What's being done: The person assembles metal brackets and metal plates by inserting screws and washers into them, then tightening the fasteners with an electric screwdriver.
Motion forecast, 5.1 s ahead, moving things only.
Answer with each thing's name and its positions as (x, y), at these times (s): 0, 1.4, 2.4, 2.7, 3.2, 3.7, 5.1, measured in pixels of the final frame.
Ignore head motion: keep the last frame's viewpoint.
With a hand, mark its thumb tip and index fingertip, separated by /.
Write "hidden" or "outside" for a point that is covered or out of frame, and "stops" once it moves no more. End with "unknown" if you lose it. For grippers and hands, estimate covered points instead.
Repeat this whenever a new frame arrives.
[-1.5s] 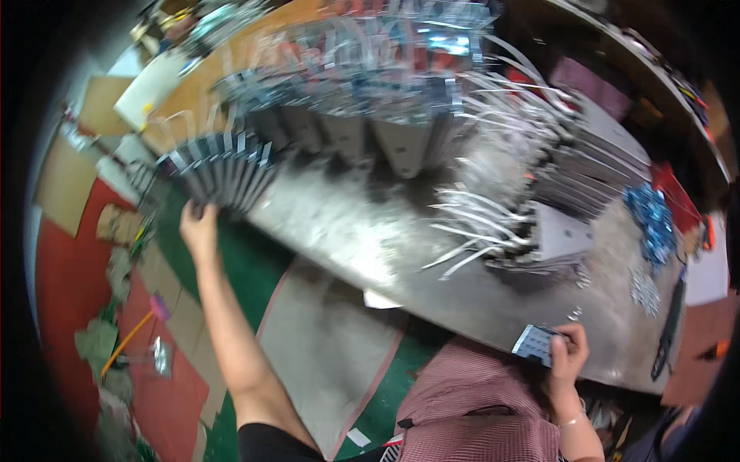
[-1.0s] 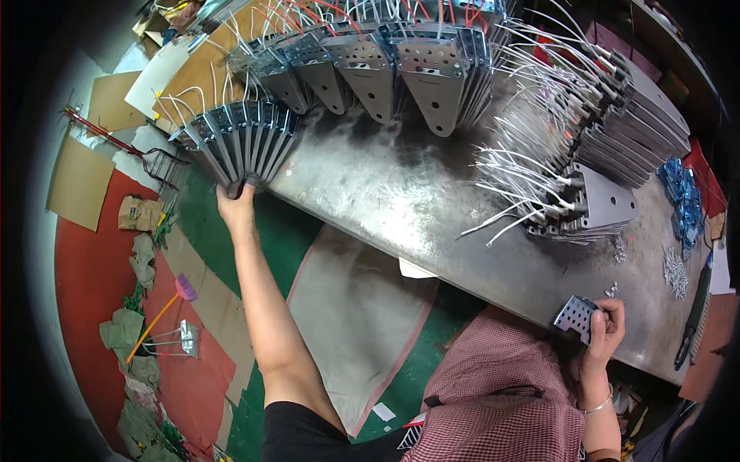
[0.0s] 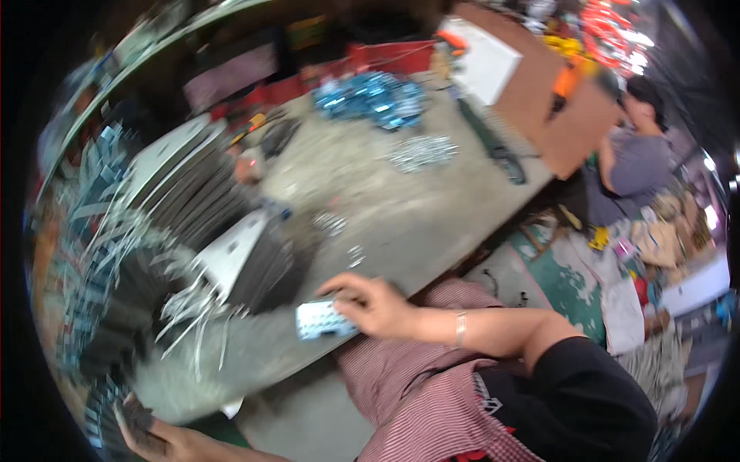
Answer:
grey triangular plate with white wires: (136, 420) (331, 317) (412, 306) (416, 300) (406, 287) (413, 276) (421, 267)
perforated metal bracket: (324, 319) (410, 311) (413, 241) (406, 244) (394, 228) (403, 210) (429, 203)
small silver screw: hidden hidden hidden hidden (399, 163) (435, 204) (430, 217)
bunch of blue perforated brackets: (342, 98) (342, 98) (342, 98) (342, 98) (342, 98) (342, 98) (356, 91)
left hand: (142, 405)/(121, 401) (350, 302)/(339, 272) (417, 245)/(386, 235) (416, 263)/(380, 241) (401, 252)/(379, 230) (409, 235)/(391, 216) (343, 102)/(334, 92)
right hand: (337, 307)/(325, 292) (417, 300)/(412, 290) (393, 149)/(390, 144) (396, 153)/(392, 147) (405, 170)/(399, 164) (442, 204)/(441, 196) (438, 243)/(435, 196)

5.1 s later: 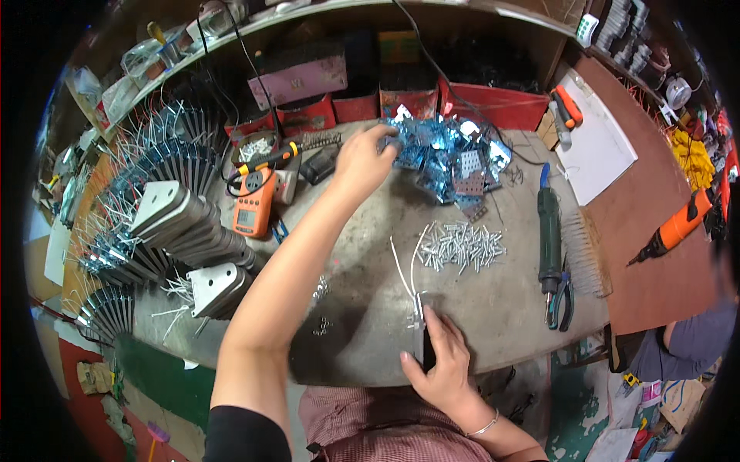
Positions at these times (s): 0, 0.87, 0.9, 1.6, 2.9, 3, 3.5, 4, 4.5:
grey triangular plate with white wires: (420, 341) (420, 324) (420, 328) (428, 330) (398, 345) (397, 344) (388, 347) (376, 363) (387, 357)
perforated metal bracket: (421, 310) (423, 294) (423, 298) (429, 301) (407, 310) (403, 310) (386, 314) (367, 326) (383, 316)
small silver screw: (413, 326) (415, 310) (415, 314) hidden hidden hidden (377, 333) hidden hidden
bunch of blue perforated brackets: (414, 141) (372, 205) (371, 209) stops
perforated metal bracket: hidden hidden hidden hidden (389, 310) (383, 313) (375, 316) (360, 325) (376, 317)
dark green electric screwdriver: (549, 240) (549, 240) (549, 240) (549, 240) (549, 240) (549, 240) (549, 240) (549, 240) (538, 293)
left hand: (392, 151)/(390, 134) (342, 189)/(338, 183) (337, 190)/(334, 182) (361, 149)/(364, 143) (364, 316)/(358, 303) (359, 319)/(354, 304) (371, 350)/(355, 321) (374, 361)/(353, 336) (384, 358)/(364, 332)
right hand: (406, 353)/(430, 307) (411, 346)/(434, 302) (411, 345)/(434, 302) (414, 346)/(436, 306) (382, 365)/(404, 319) (380, 365)/(403, 319) (375, 367)/(391, 321) (523, 282)/(539, 250) (556, 263)/(533, 242)

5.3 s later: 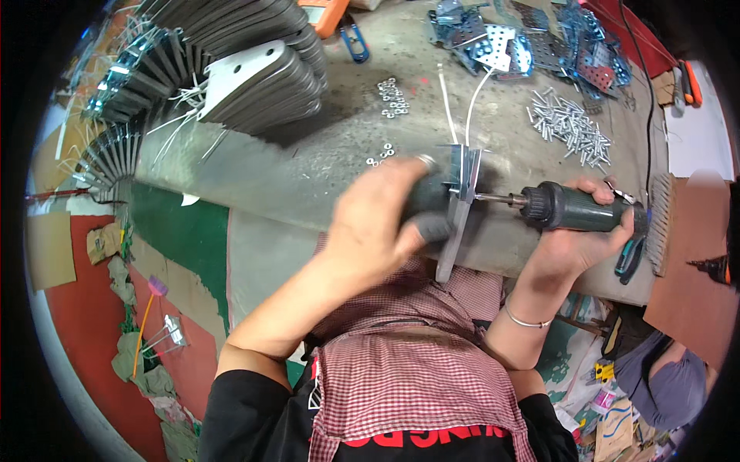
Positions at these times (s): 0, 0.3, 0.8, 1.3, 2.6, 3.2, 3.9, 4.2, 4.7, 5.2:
grey triangular plate with white wires: (456, 224) (462, 221) (458, 221) (458, 225) (441, 231) (456, 244) (437, 176) (437, 176) (455, 177) (456, 176)
perforated metal bracket: (474, 173) (480, 170) (475, 168) (475, 172) (448, 169) (493, 217) (436, 226) (436, 226) (466, 226) (464, 228)
perforated metal bracket: (459, 170) (461, 166) (458, 165) (459, 169) (429, 168) (422, 193) (414, 223) (430, 225) (457, 227) (456, 228)
dark green electric screwdriver: (580, 210) (588, 213) (582, 213) (583, 217) (579, 213) (596, 208) (587, 217) (578, 216) (583, 210) (579, 209)
small silver nut: hidden (374, 156) (449, 187) (455, 194) hidden hidden hidden hidden hidden hidden
small silver screw: hidden hidden hidden hidden hidden hidden (404, 198) (421, 199) (450, 201) (453, 203)
left hand: (426, 214)/(416, 162) (348, 195)/(364, 165) (424, 206)/(429, 175) (437, 204)/(438, 180) (451, 223)/(432, 173) (434, 240)/(456, 199) (361, 187)/(367, 175) (383, 183)/(389, 163) (426, 205)/(423, 183) (436, 206)/(430, 185)
right hand: (632, 208)/(612, 188) (636, 213)/(618, 191) (636, 215)/(618, 193) (634, 218)/(618, 199) (629, 212)/(610, 194) (648, 212)/(631, 185) (636, 220)/(619, 192) (633, 214)/(615, 189) (636, 208)/(618, 185) (634, 204)/(616, 187)

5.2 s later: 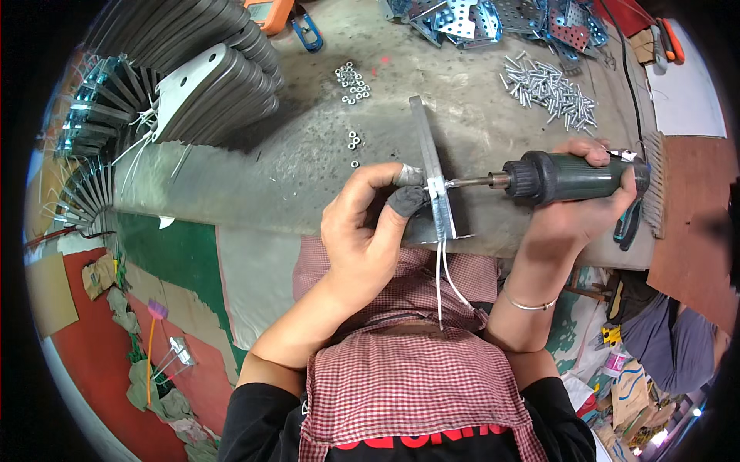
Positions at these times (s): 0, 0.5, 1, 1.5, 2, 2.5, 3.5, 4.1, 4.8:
grey triangular plate with white wires: (429, 159) (433, 156) (433, 156) (427, 155) (425, 161) (376, 143) (139, 196) stops
perforated metal bracket: (446, 214) (445, 212) (446, 212) (436, 214) (435, 224) (413, 164) (138, 171) stops
perforated metal bracket: (437, 215) (436, 212) (437, 212) (427, 214) (421, 228) hidden hidden hidden hidden
dark green electric screwdriver: (569, 179) (569, 181) (569, 182) (564, 183) (566, 190) (630, 157) hidden (628, 151) (628, 151)
grey triangular plate with white wires: (185, 84) (185, 84) (185, 84) (185, 84) (185, 84) (185, 84) (185, 84) (424, 179) (430, 218)
perforated metal bracket: hidden hidden hidden hidden hidden hidden (595, 119) (458, 274) (451, 169)
left hand: (412, 194)/(402, 172) (399, 201)/(405, 169) (408, 192)/(404, 173) (394, 201)/(399, 178) (387, 208)/(396, 196) (361, 182)/(368, 128) (103, 196)/(86, 179) (360, 206)/(381, 162) (429, 174)/(436, 151)
right hand: (627, 169)/(607, 152) (623, 170)/(600, 152) (626, 173)/(603, 155) (624, 173)/(603, 151) (628, 182)/(606, 162) (639, 174)/(645, 155) (579, 111)/(580, 83) (471, 257)/(485, 245) (553, 140)/(563, 126)

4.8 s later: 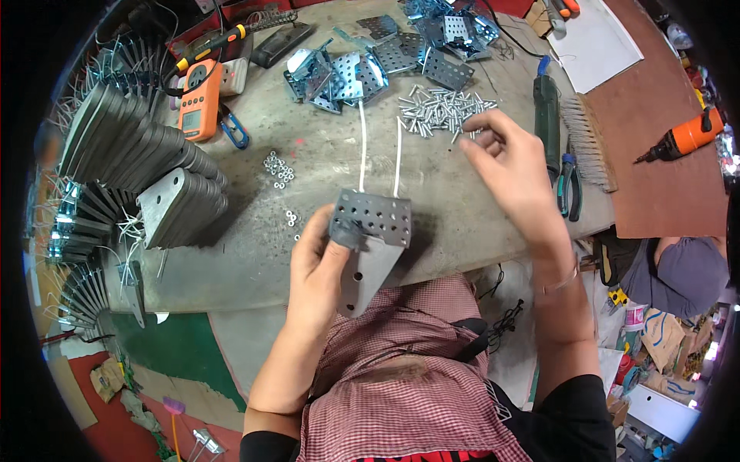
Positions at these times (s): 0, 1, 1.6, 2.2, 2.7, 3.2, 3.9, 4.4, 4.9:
grey triangular plate with white wires: (367, 263) (377, 254) (373, 257) (381, 261) (396, 274) (408, 231) (410, 230) (383, 229) (378, 232)
perforated metal bracket: (372, 218) (370, 194) (362, 199) (371, 201) (389, 195) (415, 183) (403, 180) (372, 184) (364, 185)
small silver screw: (467, 134) (411, 205) (398, 215) hidden hidden (427, 196) hidden hidden hidden
small silver screw: hidden hidden hidden (388, 226) (363, 227) (391, 203) hidden hidden hidden
perforated metal bracket: hidden hidden hidden hidden hidden hidden (359, 205) (343, 189) (331, 198)
left hand: (353, 229)/(359, 207) (357, 227)/(356, 193) (356, 224)/(354, 199) (364, 233)/(358, 199) (377, 264)/(362, 206) (310, 86)/(335, 56) (329, 208)/(323, 186) (317, 192)/(312, 170) (303, 203)/(300, 180)
right hand: (458, 157)/(465, 140) (423, 210)/(421, 198) (424, 222)/(414, 210) (396, 232)/(395, 218) (374, 234)/(376, 225) (391, 254)/(432, 188) (393, 244)/(414, 188) (368, 252)/(385, 190) (360, 255)/(376, 191)

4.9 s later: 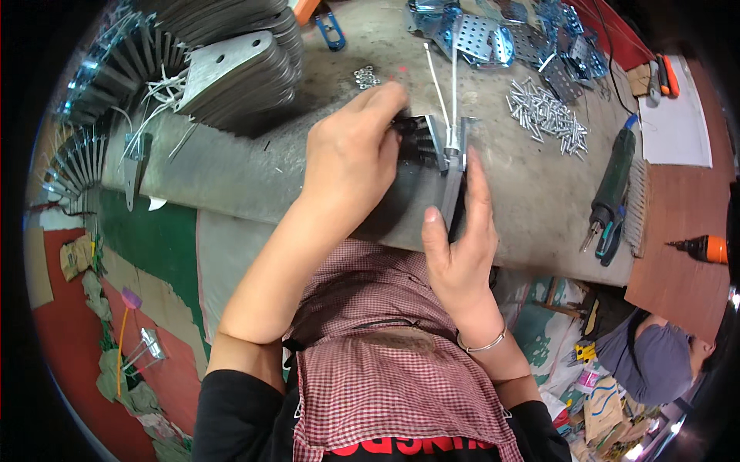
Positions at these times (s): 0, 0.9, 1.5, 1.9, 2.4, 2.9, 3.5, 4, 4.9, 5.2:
dark green electric screwdriver: (613, 177) (613, 177) (613, 177) (613, 177) (613, 177) (613, 177) (613, 177) (613, 177) (560, 192) (554, 191)
grey triangular plate with white wires: (452, 194) (427, 205) (427, 205) (444, 197) (462, 195) (460, 194) (457, 195) (428, 213) (434, 215) (434, 218)
perforated metal bracket: (464, 142) (432, 138) (432, 138) (452, 141) (484, 144) (490, 144) (479, 143) (438, 151) (447, 152) (446, 154)
small silver screw: hidden (450, 162) (446, 162) (461, 162) hidden hidden hidden (437, 175) (446, 176) (442, 178)
perforated metal bracket: (421, 139) (391, 135) (408, 139) (424, 136) (441, 141) (461, 131) (458, 138) (429, 150) stops
left hand: (384, 131)/(398, 106) (360, 138)/(370, 112) (376, 138)/(383, 116) (392, 132)/(403, 111) (406, 129)/(420, 104) (427, 120)/(442, 96) (432, 156)/(431, 121) (428, 206)/(420, 161) (438, 210)/(426, 159) (441, 216)/(427, 161)
right hand: (427, 210)/(473, 154) (464, 172)/(472, 162) (460, 177)/(462, 160) (414, 214)/(473, 139) (446, 207)/(490, 149) (446, 205)/(496, 149) (436, 206)/(490, 148) (559, 200)/(585, 169) (613, 188)/(593, 173) (607, 187)/(586, 176)

